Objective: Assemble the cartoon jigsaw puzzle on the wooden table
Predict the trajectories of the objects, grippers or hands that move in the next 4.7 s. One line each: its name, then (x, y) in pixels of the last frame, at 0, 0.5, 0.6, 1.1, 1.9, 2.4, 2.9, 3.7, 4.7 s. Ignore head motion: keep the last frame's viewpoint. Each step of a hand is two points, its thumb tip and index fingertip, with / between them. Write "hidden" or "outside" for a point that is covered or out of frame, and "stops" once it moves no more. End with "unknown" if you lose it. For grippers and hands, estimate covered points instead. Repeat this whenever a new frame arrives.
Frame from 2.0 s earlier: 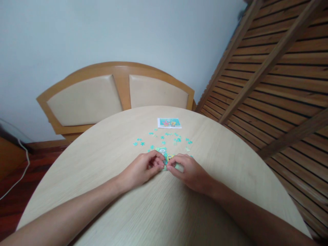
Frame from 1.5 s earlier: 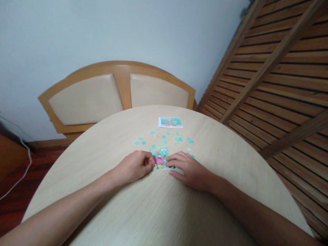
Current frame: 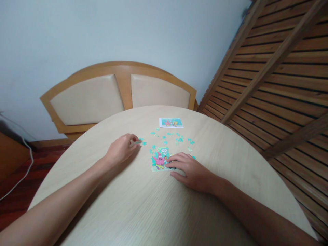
partly assembled cartoon puzzle: (165, 160) (165, 160) (165, 160) (165, 160) (165, 160) (165, 160) (165, 160) (170, 164) (168, 166)
small teal puzzle piece: (145, 143) (145, 143) (145, 143) (145, 143) (145, 145) (152, 151) (153, 153) hidden hidden
left hand: (139, 144)/(138, 143) (141, 141)/(142, 140) (141, 141)/(142, 141) (140, 143)/(141, 143) (142, 145)/(143, 146) (151, 151)/(155, 151) (153, 155)/(156, 153) (164, 177)/(172, 171) (164, 177)/(173, 172)
right hand: (171, 174)/(164, 169) (171, 174)/(164, 168) (171, 174)/(164, 168) (172, 174)/(166, 168) (173, 173)/(168, 168) (194, 145)/(190, 144) (196, 148)/(195, 147) (195, 149)/(191, 147) (181, 158)/(179, 158)

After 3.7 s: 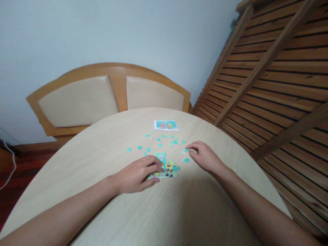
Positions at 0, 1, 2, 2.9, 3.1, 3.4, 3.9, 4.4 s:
small teal puzzle piece: hidden hidden hidden hidden hidden (145, 154) (146, 154) (132, 147)
left hand: (158, 181)/(166, 173) (158, 181)/(167, 175) (158, 181)/(167, 175) (139, 147)/(139, 148) (145, 154)/(145, 153) (146, 155)/(145, 154) (145, 155)/(147, 153) (131, 145)/(131, 146)
right hand: (189, 150)/(185, 149) (175, 161)/(173, 160) (177, 164)/(170, 154) (181, 158)/(176, 153) (180, 159)/(175, 154) (179, 159)/(174, 156) (172, 176)/(166, 162) (179, 159)/(173, 155)

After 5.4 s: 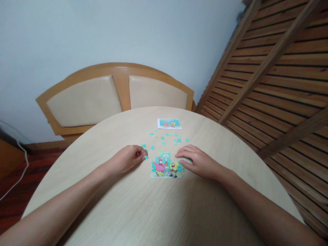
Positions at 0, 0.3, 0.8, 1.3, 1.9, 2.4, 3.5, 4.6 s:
small teal puzzle piece: (146, 156) (163, 163) (175, 157) (176, 157) (176, 157) (176, 157) hidden hidden
left hand: (145, 158)/(146, 159) (163, 162)/(163, 166) (169, 178)/(174, 172) (168, 186)/(178, 177) (168, 186)/(178, 178) (168, 186)/(177, 177) (154, 157)/(157, 154) (146, 151)/(147, 150)
right hand: (180, 161)/(175, 159) (173, 166)/(170, 161) (177, 156)/(173, 156) (177, 156)/(173, 155) (177, 156)/(173, 155) (177, 157)/(173, 157) (191, 150)/(189, 151) (189, 150)/(187, 149)

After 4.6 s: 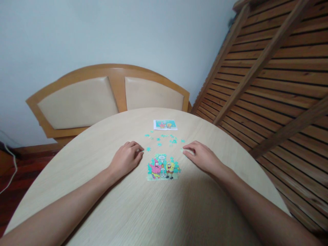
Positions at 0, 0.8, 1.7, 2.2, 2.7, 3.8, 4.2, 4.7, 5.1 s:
pale green puzzle piece: hidden hidden hidden (172, 136) (171, 136) (171, 136) (160, 157) (156, 158) (155, 158)
left hand: (142, 152)/(143, 152) (142, 152)/(143, 152) (146, 153)/(146, 153) (152, 165)/(156, 154) (155, 171)/(158, 159) (158, 176)/(158, 161) (157, 160)/(158, 156) (157, 159)/(157, 159) (155, 157)/(158, 158)
right hand: (184, 151)/(183, 149) (187, 154)/(187, 152) (184, 148)/(183, 148) (173, 136)/(175, 135) (169, 134)/(170, 132) (171, 137)/(170, 135) (163, 156)/(161, 154) (164, 166)/(162, 162) (161, 178)/(159, 164)

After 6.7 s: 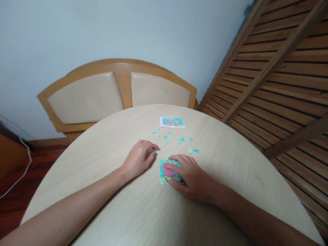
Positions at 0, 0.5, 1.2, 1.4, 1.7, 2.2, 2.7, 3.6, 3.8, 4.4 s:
left hand: (155, 152)/(159, 150) (151, 151)/(153, 148) (153, 155)/(154, 155) (155, 156)/(157, 156) (154, 155)/(156, 155) (154, 150)/(155, 145) (154, 151)/(156, 146) (155, 147)/(153, 137) (157, 139)/(158, 130) (155, 134)/(160, 127)

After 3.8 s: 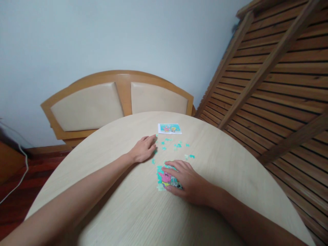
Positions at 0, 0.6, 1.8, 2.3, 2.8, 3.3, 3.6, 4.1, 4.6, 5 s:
green patterned puzzle piece: (157, 135) (157, 135) (153, 151) (159, 159) (162, 163) stops
left hand: (155, 145)/(156, 136) (153, 141)/(158, 133) (151, 151)/(153, 149) (160, 157)/(158, 153) (163, 160)/(162, 156) (163, 160)/(163, 156) (163, 161)/(163, 156) (161, 162)/(163, 155) (161, 161)/(163, 154) (160, 160)/(162, 153)

